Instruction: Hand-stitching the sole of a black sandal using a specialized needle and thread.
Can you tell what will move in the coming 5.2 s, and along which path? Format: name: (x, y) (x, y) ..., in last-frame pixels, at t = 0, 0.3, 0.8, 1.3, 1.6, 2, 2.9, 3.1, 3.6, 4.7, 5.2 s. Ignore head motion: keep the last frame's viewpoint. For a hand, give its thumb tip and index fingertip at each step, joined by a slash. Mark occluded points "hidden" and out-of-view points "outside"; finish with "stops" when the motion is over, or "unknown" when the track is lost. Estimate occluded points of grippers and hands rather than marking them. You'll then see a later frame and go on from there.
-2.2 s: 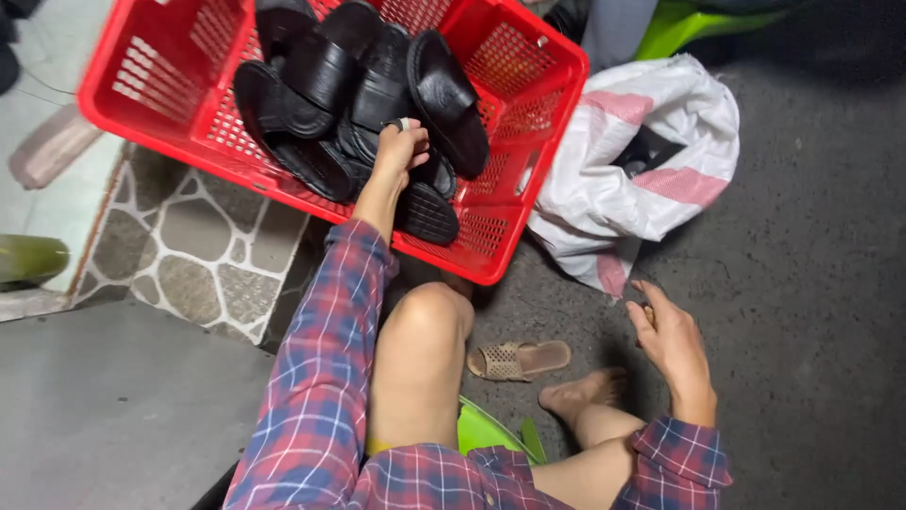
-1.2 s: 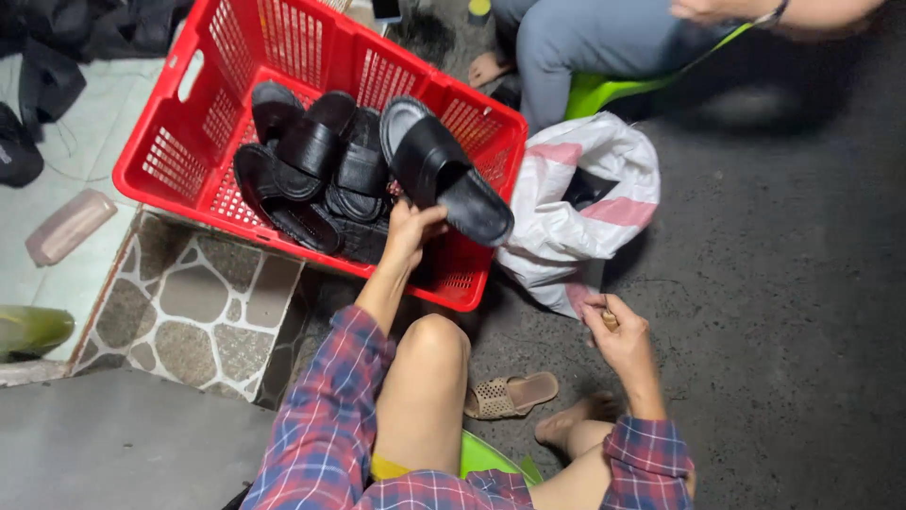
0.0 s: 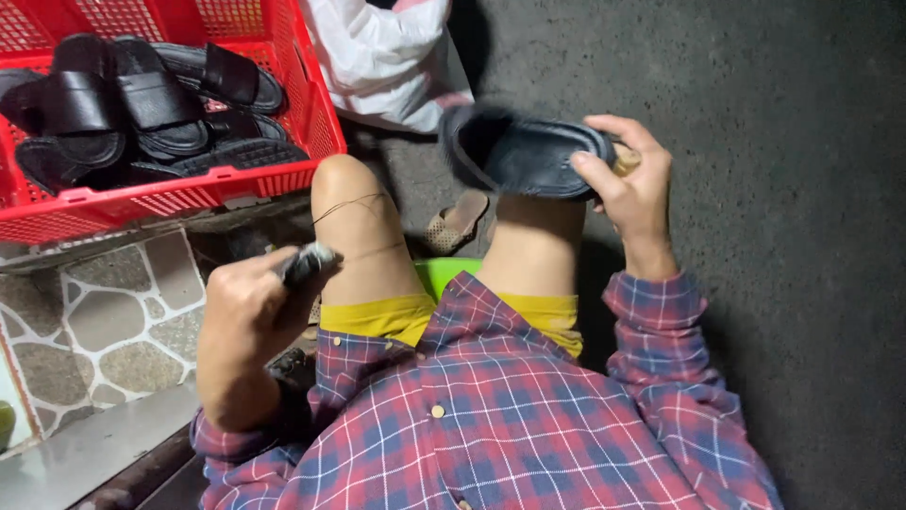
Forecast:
black slide sandal: (527, 153) (501, 244) (469, 262) (468, 259) (473, 258) (470, 243) (464, 241) (458, 228) (461, 225) (467, 233) (469, 233)
wooden-handled stitching awl: (624, 159) (568, 178) (492, 191) (504, 232) (513, 229) (509, 194) (495, 185) (503, 193) hidden (530, 222) (522, 220)
dark sewing thread: (354, 207) (366, 294) (381, 314) (387, 283) (363, 288) (377, 273) (367, 292) (453, 238) stops
left hand: (335, 269)/(303, 309) (317, 358)/(301, 379) (277, 431)/(278, 417) (346, 308)/(352, 292) (438, 316)/(444, 302) (458, 308)/(453, 303) (469, 241)/(448, 245) (417, 239)/(405, 239) (472, 201)/(480, 168) (486, 204)/(465, 192) (486, 209)/(468, 189)
right hand: (574, 155)/(588, 122) (529, 197)/(521, 187) (471, 223)/(464, 213) (475, 234)/(486, 194) (483, 229)/(491, 198) (476, 197)/(475, 169) (460, 188)/(464, 164) (477, 200)/(482, 163) (511, 226)/(485, 209) (531, 232)/(496, 215) (519, 231)/(492, 218)

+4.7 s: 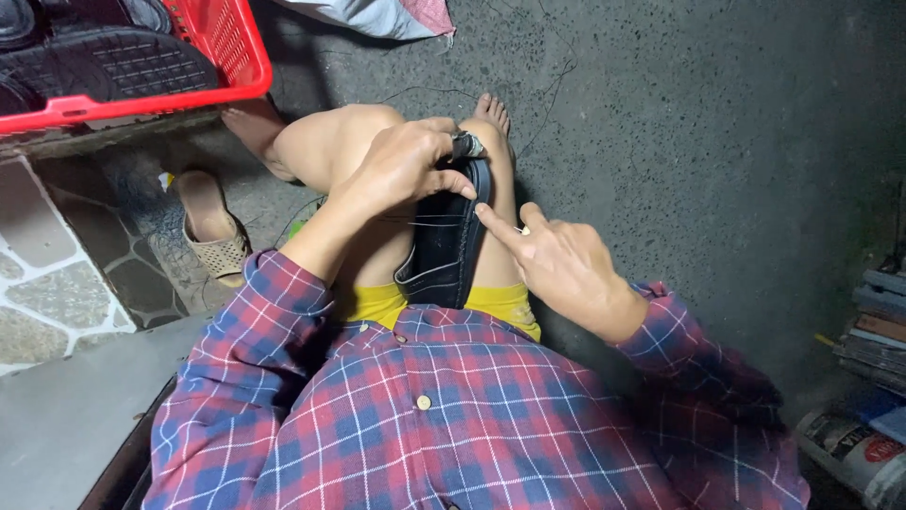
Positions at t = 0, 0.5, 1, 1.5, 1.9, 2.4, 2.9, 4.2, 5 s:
wooden-handled stitching awl: (521, 229) (510, 222) (505, 221) (499, 221) (494, 220) (519, 221) (522, 235) hidden (517, 217)
dark sewing thread: (425, 221) (425, 221) (336, 210) (343, 213) (336, 208) (476, 215) (369, 203) (519, 209) (488, 250)
left hand: (468, 194)/(443, 172) (467, 196)/(445, 164) (441, 233)/(414, 229) (443, 253)/(445, 251) (441, 212)/(435, 198) (451, 187)/(438, 172) (443, 243)/(436, 240) (430, 213)/(434, 204) (444, 113)/(447, 126)
right hand: (521, 243)/(482, 214) (506, 234)/(475, 214) (498, 232)/(472, 215) (495, 231)/(467, 212) (484, 230)/(456, 209) (562, 237)/(521, 217) (489, 230)/(487, 220) unknown

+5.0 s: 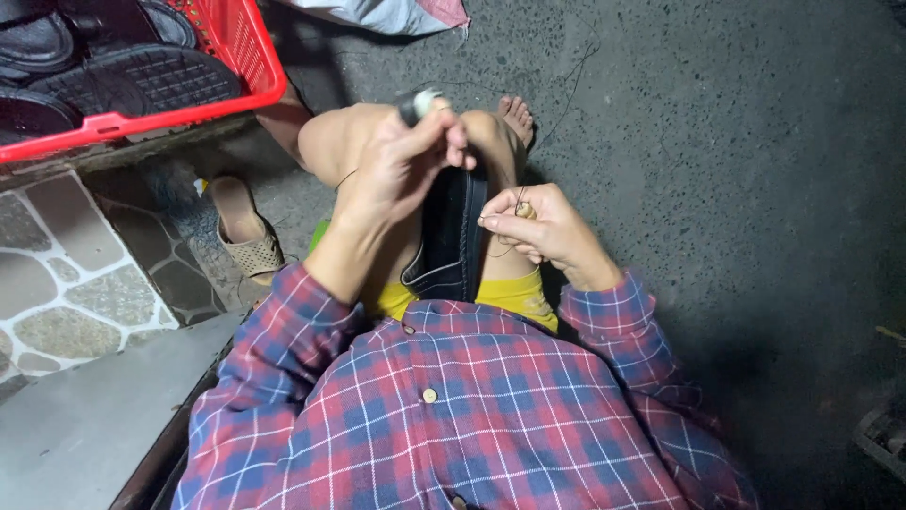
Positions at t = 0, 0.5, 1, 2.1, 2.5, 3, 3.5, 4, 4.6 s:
wooden-handled stitching awl: (524, 210) (523, 201) (559, 209) (530, 214) (530, 211) (510, 208) (508, 212) (514, 216) (571, 238)
dark sewing thread: (498, 244) (492, 234) (376, 176) (425, 207) (425, 207) (425, 207) (352, 196) (358, 197) (362, 180)
left hand: (442, 109)/(446, 121) (469, 62)/(476, 74) (263, 158)/(281, 154) (470, 178)/(440, 160) (472, 175)/(435, 158) (476, 182)/(445, 152) (442, 231)/(433, 231) (450, 218)/(449, 197) (432, 224)/(428, 216)
right hand: (486, 221)/(481, 219) (483, 211)/(484, 213) (560, 215)/(528, 194) (528, 221)/(488, 199) (526, 223)/(485, 199) (501, 218)/(479, 202) (501, 221)/(479, 205) (507, 226)/(480, 205) (546, 248)/(535, 215)

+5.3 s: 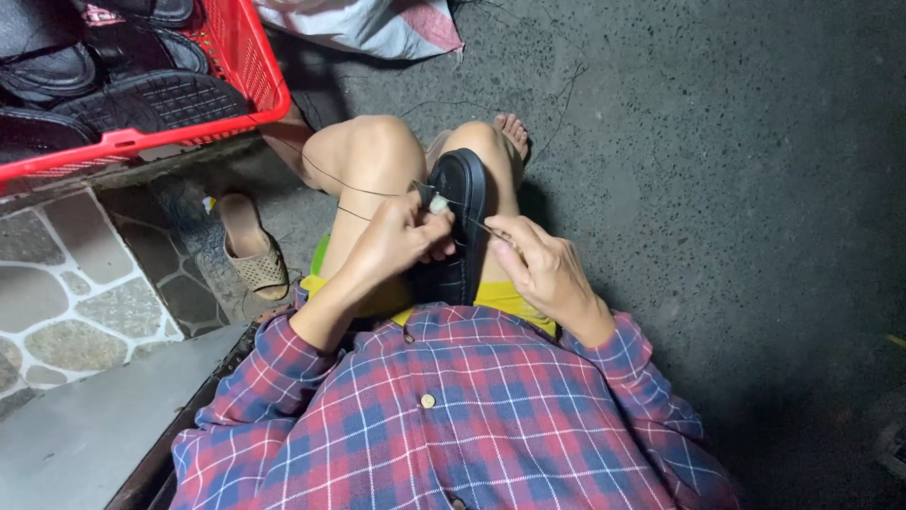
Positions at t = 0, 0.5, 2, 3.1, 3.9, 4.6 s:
wooden-handled stitching awl: (500, 235) (709, 187) (509, 204) (518, 208) (523, 194) (506, 192)
dark sewing thread: (365, 193) (439, 202) (480, 167) (326, 149) (343, 160) (343, 160)
left hand: (453, 221)/(448, 226) (419, 208)/(420, 218) (440, 53)/(447, 69) (437, 178)/(418, 156) (478, 221)/(446, 181) (479, 217)/(448, 181)
right hand: (489, 244)/(484, 226) (708, 152)/(695, 136) (477, 215)/(479, 212) (510, 216)/(479, 195) (524, 207)/(488, 195) (502, 202)/(479, 192)

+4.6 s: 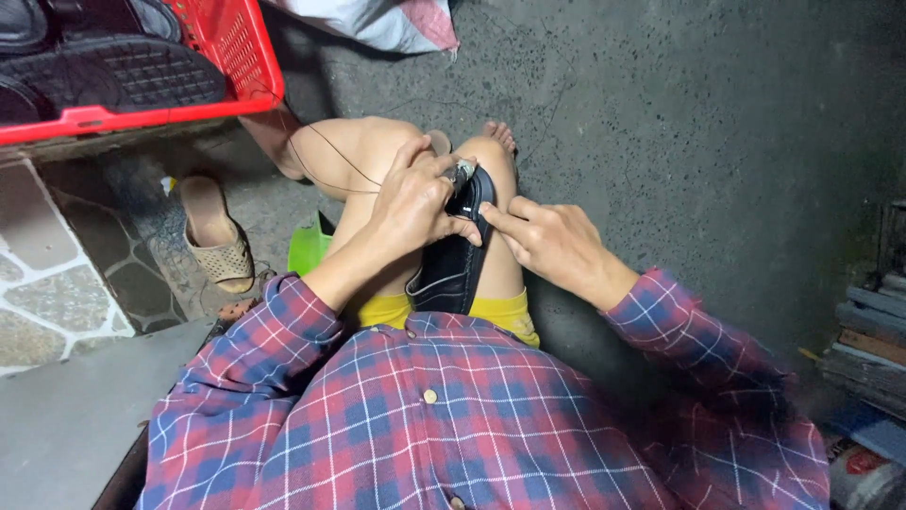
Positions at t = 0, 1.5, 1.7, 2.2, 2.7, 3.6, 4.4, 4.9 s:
wooden-handled stitching awl: (510, 218) (550, 234) (554, 242) (511, 266) (550, 251) (524, 220) (529, 222) (527, 231)
dark sewing thread: (340, 163) (335, 176) (373, 187) (370, 189) (358, 186) (337, 157) (484, 227) (382, 190)
left hand: (477, 237)/(448, 197) (459, 192)/(445, 180) (446, 234)/(440, 231) (476, 238)/(462, 243) (448, 228)/(447, 231) (442, 174)/(453, 171) (487, 174)/(478, 194) (214, 106)/(197, 104)
right hand: (504, 228)/(483, 215) (578, 250)/(546, 230) (527, 248)/(522, 226) (481, 263)/(484, 258) (547, 238)/(530, 223) (489, 226)/(495, 230) (495, 232)/(491, 226) (526, 237)/(497, 210)

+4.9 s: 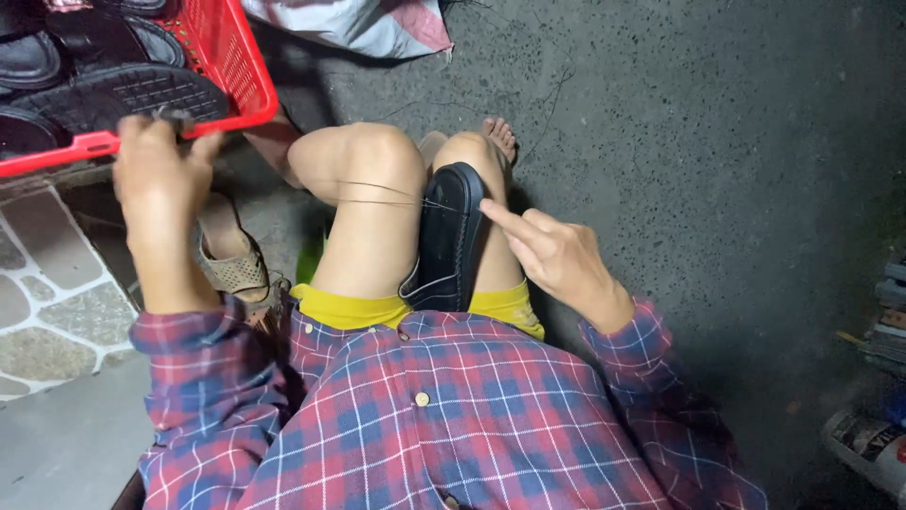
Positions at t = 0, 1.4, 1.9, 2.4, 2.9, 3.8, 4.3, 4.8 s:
wooden-handled stitching awl: (517, 224) (505, 207) (505, 210) (510, 215) (541, 207) (509, 246) (579, 228) (480, 237)
dark sewing thread: (379, 194) (348, 188) (353, 194) (337, 181) (353, 192) (380, 164) (368, 160) (375, 165)
left hand: (212, 126)/(197, 124) (477, 228)/(443, 201) (459, 232)/(447, 193) (453, 223)/(453, 221) (462, 212)/(460, 170) (467, 226)/(452, 237) (441, 217)/(440, 221) (443, 227)/(446, 233)
right hand: (516, 230)/(485, 205) (507, 212)/(480, 206) (498, 214)/(477, 207) (502, 219)/(476, 208) (568, 222)/(521, 204) (492, 246)/(489, 242) (572, 197)/(556, 195) (490, 246)/(497, 250)

